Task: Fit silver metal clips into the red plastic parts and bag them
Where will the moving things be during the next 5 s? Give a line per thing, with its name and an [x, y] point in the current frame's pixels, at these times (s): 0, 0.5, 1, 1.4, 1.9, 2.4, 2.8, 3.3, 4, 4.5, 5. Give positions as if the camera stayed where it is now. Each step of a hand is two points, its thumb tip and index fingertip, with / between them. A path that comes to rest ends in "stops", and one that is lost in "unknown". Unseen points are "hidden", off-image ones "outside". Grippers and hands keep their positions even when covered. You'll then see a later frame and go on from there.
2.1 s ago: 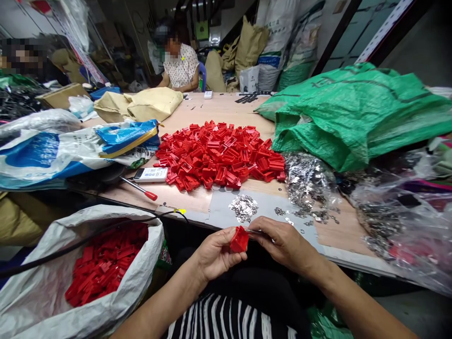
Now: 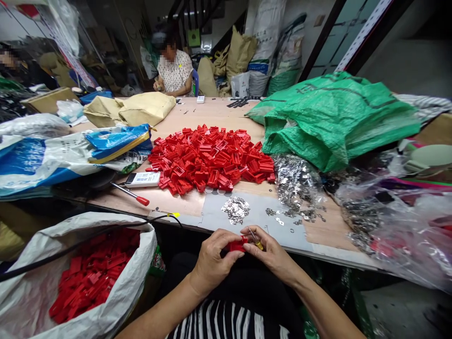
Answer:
red plastic part: [237, 245] [237, 250] [224, 235] [222, 232] [224, 229] [223, 227] [225, 226] [225, 227] [226, 228] [220, 228] [224, 233]
thin metal pick with yellow grip: [256, 242] [254, 244] [247, 222] [250, 220] [244, 236] [246, 226] [247, 232] [243, 233] [243, 233] [243, 233] [257, 232]
small silver metal plate: hidden hidden hidden [242, 221] [233, 234] hidden hidden hidden hidden hidden hidden
left hand: [242, 251]/[247, 238] [241, 257]/[241, 243] [220, 228]/[221, 224] [221, 225]/[221, 214] [227, 227]/[225, 215] [232, 234]/[225, 218] [233, 234]/[233, 218] [234, 235]/[234, 218] [234, 234]/[235, 220] [226, 226]/[221, 222] [220, 221]/[226, 226]
right hand: [245, 242]/[242, 235] [245, 248]/[240, 240] [243, 222]/[241, 222] [245, 222]/[244, 222] [235, 236]/[234, 241] [243, 229]/[235, 225] [240, 231]/[235, 228] [239, 232]/[233, 233] [239, 232]/[232, 233] [239, 233]/[231, 225] [233, 237]/[225, 224]

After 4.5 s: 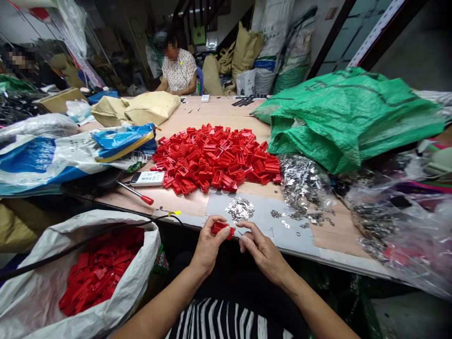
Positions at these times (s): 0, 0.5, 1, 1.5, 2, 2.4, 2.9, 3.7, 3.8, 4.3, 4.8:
red plastic part: [223, 229] [228, 234] [231, 238] hidden hidden hidden hidden hidden hidden hidden hidden
red plastic part: hidden hidden hidden hidden hidden hidden [233, 186] [224, 195] [226, 199] [241, 234] [240, 276]
thin metal pick with yellow grip: [247, 235] [261, 234] [276, 233] [288, 232] [301, 230] [298, 229] [300, 229] [305, 232] [307, 233] [290, 244] [283, 294]
small silver metal clip: hidden hidden hidden hidden hidden hidden hidden [292, 223] [292, 223] [272, 234] [254, 278]
left hand: [230, 227]/[225, 223] [224, 222]/[230, 227] [227, 228]/[227, 234] unknown
right hand: [243, 235]/[235, 226] [237, 239]/[229, 226] [241, 232]/[231, 235] [281, 228]/[277, 225] [295, 229]/[293, 225] [290, 225]/[290, 223] [294, 225]/[293, 222] [297, 226]/[296, 224] [298, 226]/[297, 224] [279, 238]/[275, 234] [259, 285]/[255, 280]

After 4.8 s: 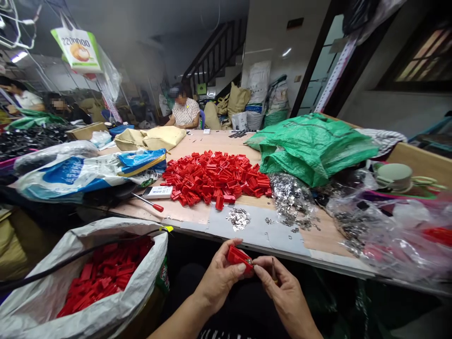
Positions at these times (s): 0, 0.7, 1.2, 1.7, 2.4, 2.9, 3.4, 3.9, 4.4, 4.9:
red plastic part: [239, 259] [242, 279] [241, 284] [239, 285] [238, 289] [243, 297] [245, 300] [244, 299] [244, 299] [244, 296]
thin metal pick with yellow grip: [274, 272] [279, 301] [275, 309] [276, 297] [261, 293] [268, 298] [269, 302] [267, 299] [268, 294] [269, 291]
small silver metal clip: [251, 263] [250, 287] [247, 291] [251, 281] hidden hidden hidden hidden hidden hidden
left hand: [247, 266]/[240, 241] [242, 284]/[240, 259] [245, 295]/[242, 269] [235, 289]/[242, 273] [241, 300]/[241, 274] [247, 311]/[246, 282] [248, 309]/[250, 284] [247, 307]/[250, 284] [247, 306]/[250, 283] [246, 303]/[247, 280]
right hand: [255, 265]/[253, 266] [254, 291]/[252, 293] [252, 296]/[248, 295] [259, 284]/[253, 283] [253, 288]/[243, 287] [257, 291]/[247, 291] [257, 293]/[247, 293] [256, 290]/[245, 291] [255, 287]/[248, 289] [253, 285]/[250, 289]

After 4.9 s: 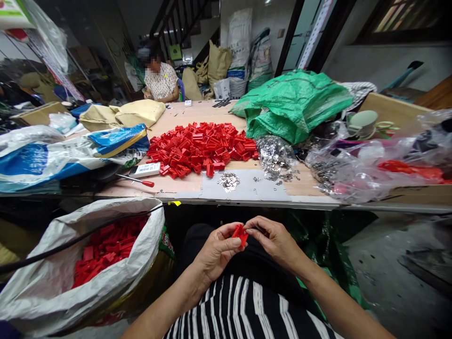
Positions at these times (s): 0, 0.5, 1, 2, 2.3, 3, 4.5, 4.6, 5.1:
red plastic part: [240, 236] [239, 231] [240, 234] [238, 211] [238, 208] [222, 196] [222, 190] stops
thin metal pick with yellow grip: [261, 230] [261, 229] [257, 226] [252, 205] [251, 201] [245, 189] [245, 183] [243, 183] [239, 191]
left hand: [242, 241]/[242, 225] [244, 239]/[243, 223] [243, 238]/[249, 224] [243, 217]/[245, 204] [242, 214]/[245, 200] [224, 197]/[220, 192] [222, 190]/[218, 181] [223, 188]/[219, 179] [225, 188]/[224, 179]
right hand: [247, 228]/[245, 232] [246, 228]/[252, 227] [244, 225]/[249, 225] [243, 206]/[241, 208] [245, 204]/[240, 203] [241, 189]/[237, 188] [236, 183]/[235, 186] [233, 184]/[233, 188] [233, 192]/[230, 195]

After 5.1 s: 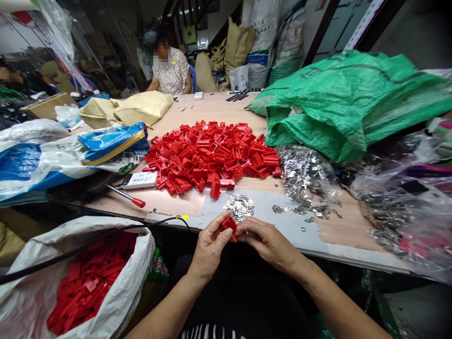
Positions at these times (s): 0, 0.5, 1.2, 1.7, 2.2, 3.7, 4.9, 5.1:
red plastic part: [215, 190] [215, 190] [215, 190] [215, 190] [215, 190] [215, 190] [234, 257] [233, 257]
thin metal pick with yellow grip: [251, 234] [249, 225] [245, 229] [248, 229] [250, 229] hidden [296, 213] [291, 212]
left hand: [231, 228]/[230, 212] [230, 228]/[227, 215] [232, 228]/[234, 211] [230, 227]/[235, 214] [231, 233]/[229, 223] [107, 249]/[98, 241] [236, 256]/[230, 242] [236, 258]/[231, 242]
right hand: [241, 234]/[236, 238] [247, 226]/[236, 220] [242, 228]/[234, 227] [241, 229]/[232, 229] [245, 229]/[239, 225] [226, 206]/[217, 200] [292, 212]/[287, 207] [286, 211]/[282, 210]

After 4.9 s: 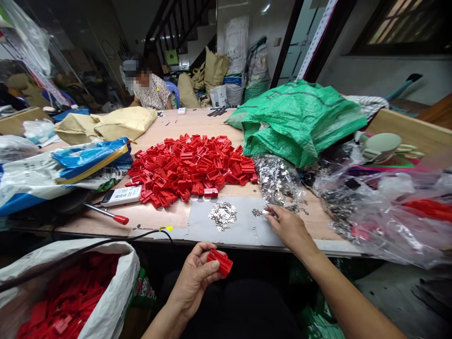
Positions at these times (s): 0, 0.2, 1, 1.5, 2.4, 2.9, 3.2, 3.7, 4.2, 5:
red plastic part: [220, 263] [219, 263] [216, 248] [218, 248] [221, 250] [223, 261] [221, 258] [218, 250] stops
thin metal pick with yellow grip: [271, 214] [268, 213] [257, 229] [238, 245] [240, 242] [237, 252] [235, 250] [236, 251] [240, 227] [239, 228]
small silver metal clip: hidden [258, 212] [237, 229] [224, 243] hidden hidden hidden hidden hidden hidden
left hand: [219, 260]/[214, 248] [220, 261]/[215, 248] [221, 255]/[213, 238] [222, 253]/[219, 236] [225, 257]/[222, 240] [229, 268]/[227, 249] [227, 267]/[223, 249] [218, 255]/[210, 243] [214, 250]/[206, 239] [219, 254]/[211, 241]
right hand: [268, 213]/[264, 209] [263, 213]/[260, 212] [241, 228]/[241, 230] [229, 244]/[226, 247] [225, 244]/[232, 244] [228, 258]/[231, 253] [227, 257]/[227, 250] [225, 246]/[220, 243] [233, 227]/[231, 226] [228, 229]/[230, 233]

